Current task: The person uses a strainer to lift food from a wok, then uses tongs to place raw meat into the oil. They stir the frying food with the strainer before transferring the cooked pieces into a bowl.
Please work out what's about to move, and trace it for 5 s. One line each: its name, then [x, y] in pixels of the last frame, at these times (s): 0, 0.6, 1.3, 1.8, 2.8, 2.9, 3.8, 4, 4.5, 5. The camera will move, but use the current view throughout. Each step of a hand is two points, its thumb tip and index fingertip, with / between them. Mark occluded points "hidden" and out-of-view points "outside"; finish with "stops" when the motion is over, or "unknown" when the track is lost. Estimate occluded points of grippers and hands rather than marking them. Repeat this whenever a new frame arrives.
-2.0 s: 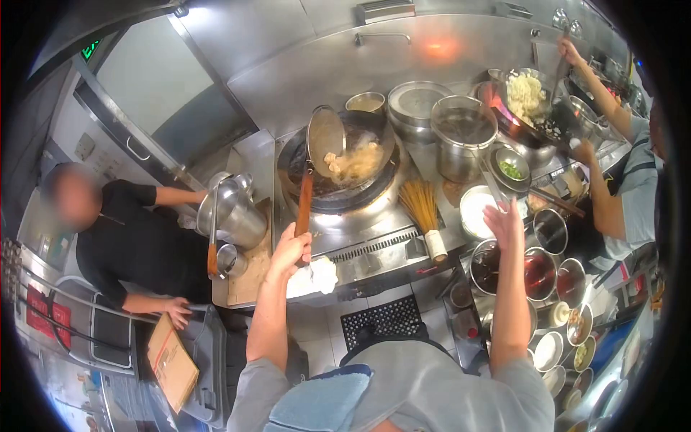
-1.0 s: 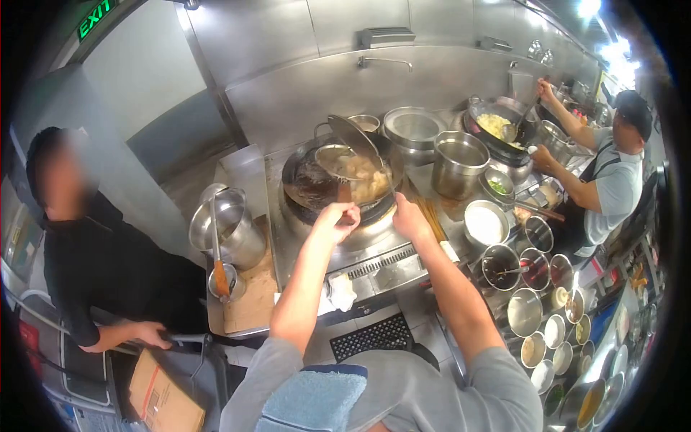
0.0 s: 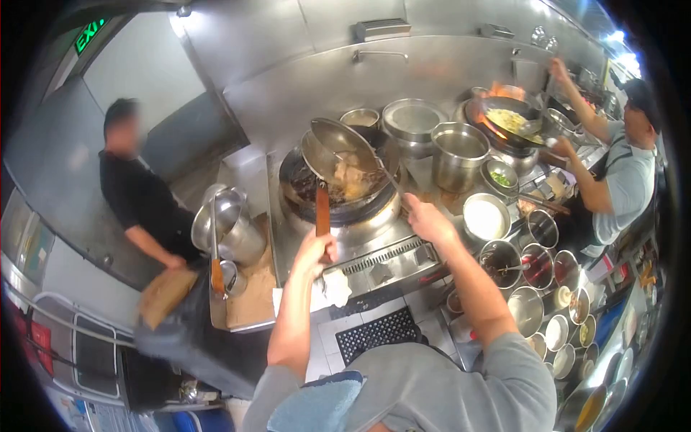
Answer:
wooden-handled mesh skimmer: [330, 158] [305, 179] [315, 172] [318, 162] [317, 168] [312, 171] [318, 158] [317, 162] [311, 162] [294, 158]
large wire-handled mesh strainer: [345, 148] [371, 139] [348, 144] [344, 158] [355, 133] [351, 132] [351, 138] [350, 144] [332, 150] [352, 134]
batch of frying meat pieces: [351, 175] [344, 179] [333, 178] [330, 177] [340, 170] [330, 173] [342, 170] [338, 172] [331, 170] [345, 165]
left hand: [332, 236]/[331, 234] [307, 243]/[306, 240] [326, 228]/[326, 227] [320, 245]/[319, 240] [314, 215]/[318, 215] [315, 221]/[317, 223] [324, 258]/[320, 255] [333, 260]/[329, 253] [313, 260]/[311, 251] [296, 256]/[292, 248]
right hand: [416, 217]/[408, 195] [414, 205]/[411, 189] [411, 214]/[406, 195] [412, 217]/[404, 196] [405, 199]/[406, 184] [409, 197]/[408, 180] [416, 202]/[410, 183] [426, 213]/[418, 195] [408, 219]/[402, 201] [419, 205]/[413, 183]

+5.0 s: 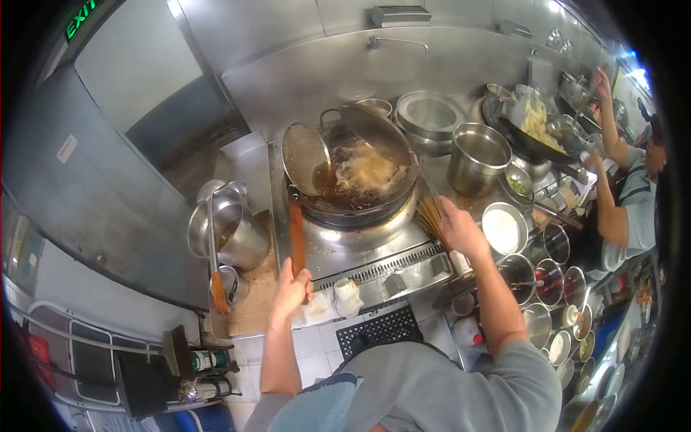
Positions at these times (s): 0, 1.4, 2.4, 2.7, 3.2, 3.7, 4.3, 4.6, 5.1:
wooden-handled mesh skimmer: [307, 159] [329, 175] [314, 142] [342, 156] [342, 153] [350, 157] [287, 133] [324, 150] [334, 143]
large wire-handled mesh strainer: [378, 135] [373, 128] [396, 126] [383, 127] [369, 148] [374, 152] [395, 121] [386, 123] [365, 148]
batch of frying meat pieces: [368, 171] [352, 182] [355, 170] [359, 163] [358, 171] [360, 177] stops
left hand: [309, 273]/[304, 263] [332, 265]/[331, 261] [311, 233]/[308, 227] [332, 232]/[332, 230] [350, 249]/[346, 243] [363, 265]/[357, 258] [281, 240]/[276, 233] [309, 240]/[306, 235] [329, 265]/[325, 254]
right hand: [449, 223]/[443, 198] [439, 220]/[435, 196] [440, 202]/[439, 183] [425, 203]/[424, 188] [466, 227]/[457, 203] [460, 227]/[452, 204] [450, 222]/[450, 202] [451, 209]/[450, 190] [467, 197]/[454, 179]

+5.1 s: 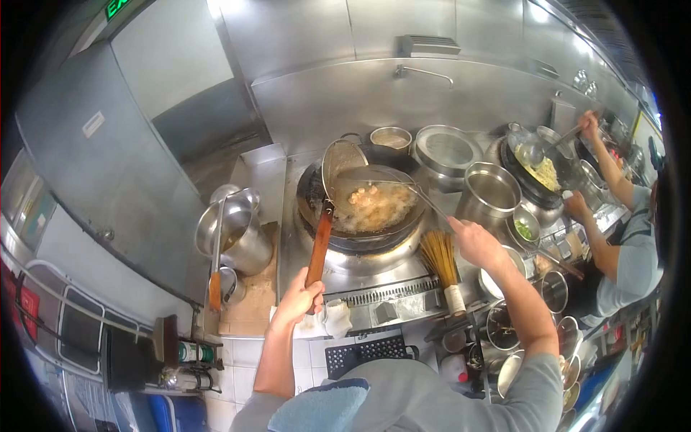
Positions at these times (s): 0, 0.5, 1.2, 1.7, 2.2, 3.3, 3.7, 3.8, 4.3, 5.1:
wooden-handled mesh skimmer: [344, 170] [327, 164] hidden hidden [331, 169] [316, 164] [345, 200] [344, 203] [309, 179] [336, 205]
large wire-handled mesh strainer: [374, 178] [396, 189] hidden hidden [379, 191] [382, 178] [384, 183] [386, 179] [393, 165] [405, 181]
batch of frying meat pieces: [374, 205] [374, 205] [374, 205] [374, 205] [359, 207] [354, 214] [371, 222] [380, 222] [368, 207] [364, 211]
left hand: [322, 284]/[320, 273] [314, 269]/[311, 262] unknown
right hand: [465, 238]/[455, 219] [490, 260]/[476, 234] unknown

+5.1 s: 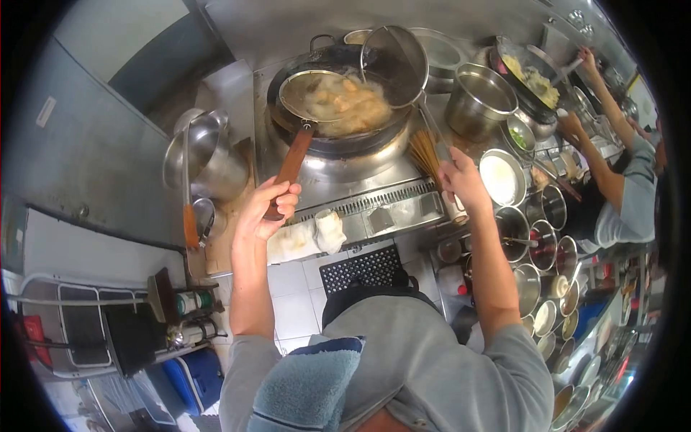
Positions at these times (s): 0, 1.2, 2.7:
wooden-handled mesh skimmer: [314, 96] [293, 73] [369, 107]
large wire-handled mesh strainer: [394, 67] [360, 61] [504, 74]
left hand: [284, 183]/[292, 174] [279, 188]/[276, 172] [305, 222]/[305, 186]
right hand: [444, 165]/[439, 158] [452, 158]/[448, 140] [520, 150]/[517, 144]

